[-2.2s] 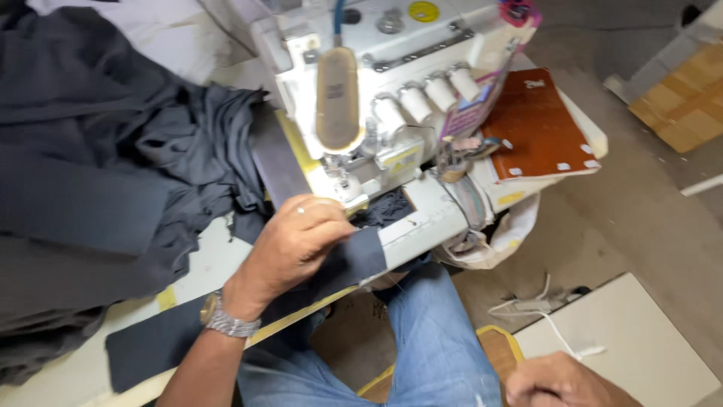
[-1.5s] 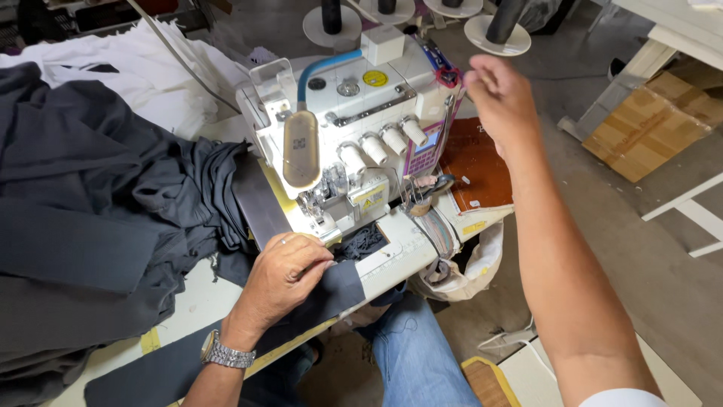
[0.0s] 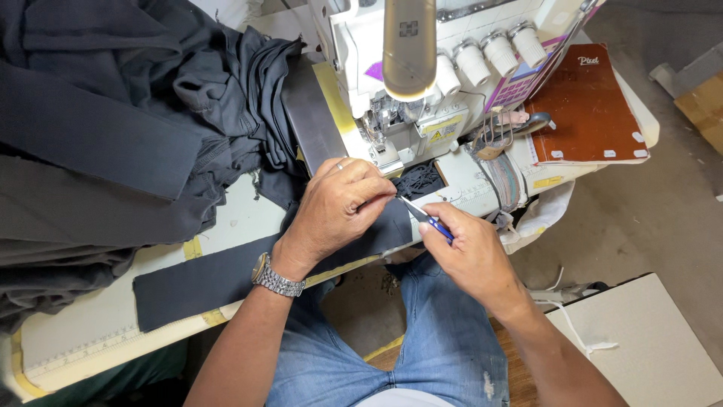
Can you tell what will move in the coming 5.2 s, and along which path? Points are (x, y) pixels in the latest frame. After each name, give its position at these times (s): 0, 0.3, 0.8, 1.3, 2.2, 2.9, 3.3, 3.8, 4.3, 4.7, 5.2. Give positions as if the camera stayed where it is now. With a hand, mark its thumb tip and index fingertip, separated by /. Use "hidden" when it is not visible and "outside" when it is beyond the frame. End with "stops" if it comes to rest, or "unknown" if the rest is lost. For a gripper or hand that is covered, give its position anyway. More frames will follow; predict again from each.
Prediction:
blue-handled thread snips: (427, 218) (589, 151) outside hidden hidden hidden hidden hidden hidden hidden hidden
long metal tweezers: (574, 32) (574, 32) (574, 32) (572, 32) (514, 235) (410, 232) (398, 227) (385, 225) (386, 226) (420, 204) (410, 158)
left hand: (389, 195)/(390, 195) (388, 191)/(390, 194) (386, 188)/(388, 191) (381, 194)/(382, 198) (379, 199)/(384, 196) (360, 187)/(367, 188) (348, 185)/(358, 187) (342, 188)/(349, 194) (345, 190)/(351, 192) (311, 177)/(322, 162) (348, 136)/(351, 122)
right hand: (422, 227)/(418, 214) (592, 151)/(603, 128) outside (552, 57)/(571, 53) (495, 238)/(502, 227) (396, 229)/(394, 216) (396, 221)/(396, 201) (384, 220)/(385, 201) (386, 221)/(384, 205) (416, 195)/(418, 174) (401, 144)/(398, 127)

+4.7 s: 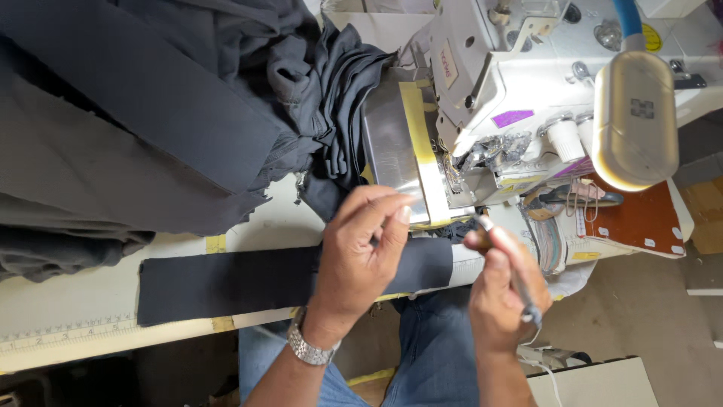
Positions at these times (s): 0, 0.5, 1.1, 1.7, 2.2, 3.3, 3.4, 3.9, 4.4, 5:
long metal tweezers: (508, 269) (504, 216) (502, 214) (499, 209) stops
left hand: (403, 213)/(416, 198) (427, 170)/(434, 156) (421, 96)/(423, 76) (415, 106)/(425, 104) (414, 109)/(422, 109) stops
right hand: (495, 253)/(499, 231) (487, 194)/(486, 176) (489, 194)/(487, 177) (485, 192)/(487, 178) stops

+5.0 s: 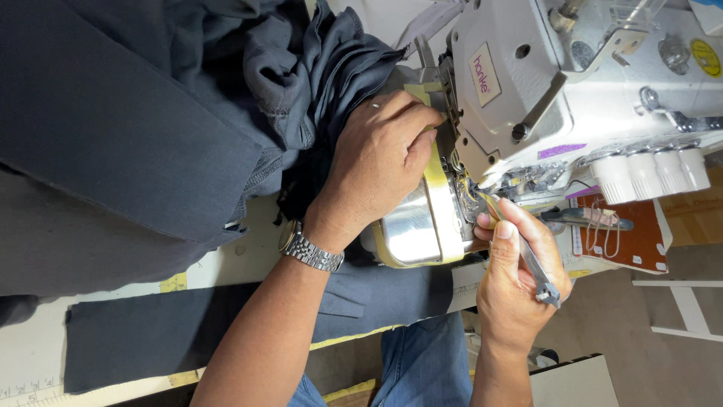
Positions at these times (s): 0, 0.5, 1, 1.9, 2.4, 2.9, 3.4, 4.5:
left hand: (430, 125)/(436, 129) (429, 125)/(436, 128) (433, 132)/(439, 138) (441, 181)/(456, 194) (446, 198)/(467, 192) (442, 178)/(455, 182) (442, 178)/(444, 188) (439, 177)/(440, 189)

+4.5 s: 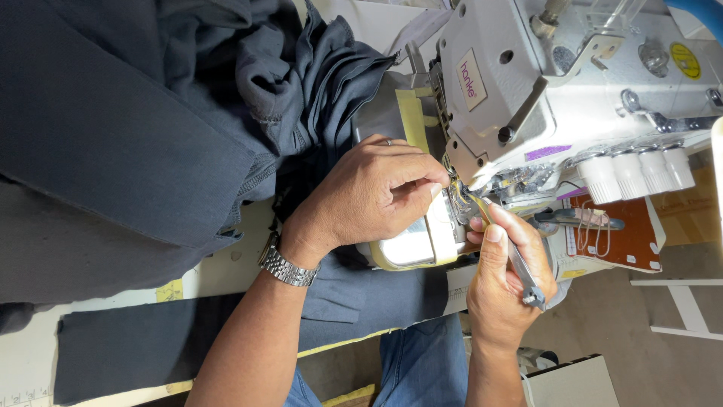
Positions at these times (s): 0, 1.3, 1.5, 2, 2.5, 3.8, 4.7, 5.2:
long metal tweezers: (508, 249) (487, 273) (468, 257) (499, 248) (493, 264) (467, 264) (511, 296) (503, 311)
steel cloth plate with yellow tape: (411, 235) hidden hidden (420, 181) (398, 208) (435, 256) stops
metal presser foot with swing arm: (461, 200) (461, 200) (461, 200) (461, 200) (461, 200) (446, 201) (440, 207) (364, 157)
left hand: (430, 181)/(431, 192) (404, 252)/(391, 196) (466, 256)/(451, 210) (440, 259)/(383, 213) (362, 284)/(317, 216) (428, 211)/(425, 185) (448, 232)/(452, 208) (403, 232)/(420, 217)
right hand: (497, 227)/(496, 211) (476, 265)/(483, 246) (466, 271)/(479, 232) (489, 248)/(485, 218) (481, 252)/(484, 222) (467, 256)/(471, 226) (476, 281)/(464, 273) (466, 297)/(456, 292)

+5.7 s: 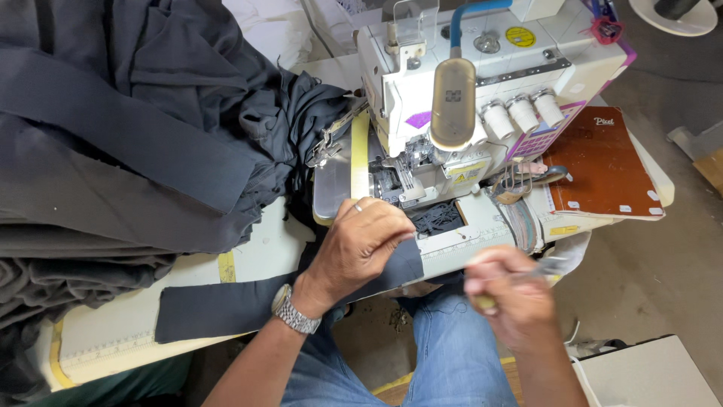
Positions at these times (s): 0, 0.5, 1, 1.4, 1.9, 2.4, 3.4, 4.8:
long metal tweezers: (514, 280) (470, 269) (454, 266) (437, 259) (436, 263) (438, 264) (446, 196) (441, 193)
left hand: (411, 232)/(411, 235) (405, 225)/(413, 225) (401, 220)/(409, 222) (396, 221)/(403, 225) (395, 222)/(404, 226) (394, 223)/(405, 223) (388, 150)/(383, 112) (391, 159)/(391, 118)
right hand: (478, 270)/(472, 269) (506, 293)/(452, 245) (436, 256)/(438, 242) (421, 250)/(421, 237) (422, 252)/(421, 242) (422, 253)/(421, 243) (429, 181)/(432, 173) (428, 180)/(432, 173)

